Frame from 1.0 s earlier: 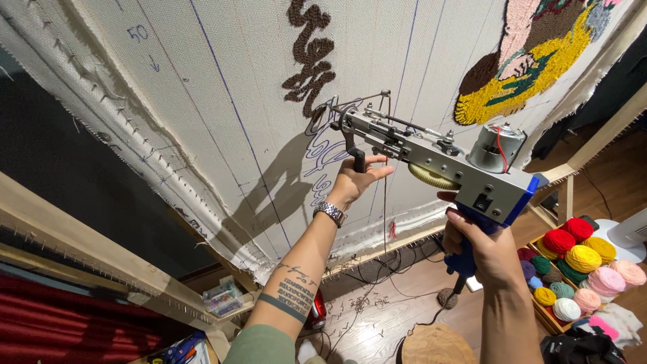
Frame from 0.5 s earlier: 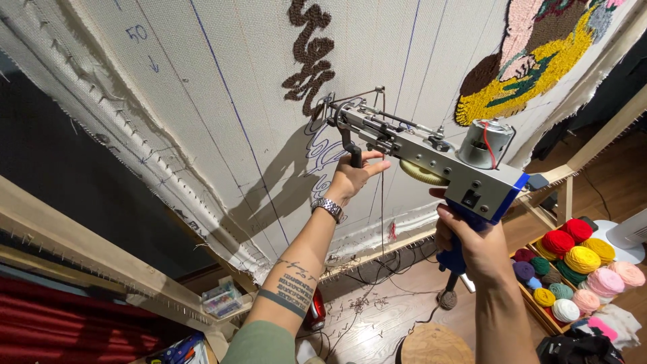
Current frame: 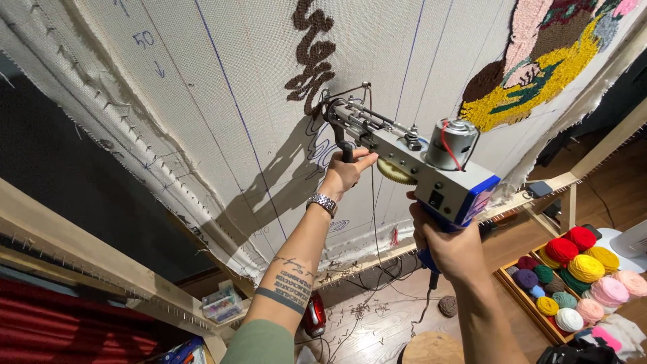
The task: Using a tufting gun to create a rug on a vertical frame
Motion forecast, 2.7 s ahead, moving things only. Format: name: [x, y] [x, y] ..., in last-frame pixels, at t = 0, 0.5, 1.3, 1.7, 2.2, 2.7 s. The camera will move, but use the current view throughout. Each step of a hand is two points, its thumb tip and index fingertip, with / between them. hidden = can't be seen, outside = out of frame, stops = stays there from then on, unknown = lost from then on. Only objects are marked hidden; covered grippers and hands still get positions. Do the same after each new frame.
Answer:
silver and blue tufting gun: [412, 165] [401, 162] [412, 159] [456, 174] [480, 175] [496, 180]
brown yarn strand: [373, 192] [366, 189] [377, 188] [387, 205] [392, 198] [391, 197]
left hand: [377, 156]/[370, 153] [369, 154]/[365, 149] [374, 154]/[369, 148] [395, 173]/[398, 169] [398, 160]/[401, 160] [405, 155]/[407, 154]
right hand: [413, 210]/[411, 205] [402, 206]/[399, 209] [409, 203]/[410, 201] [459, 228]/[448, 209] [474, 232]/[462, 209] [485, 231]/[470, 209]

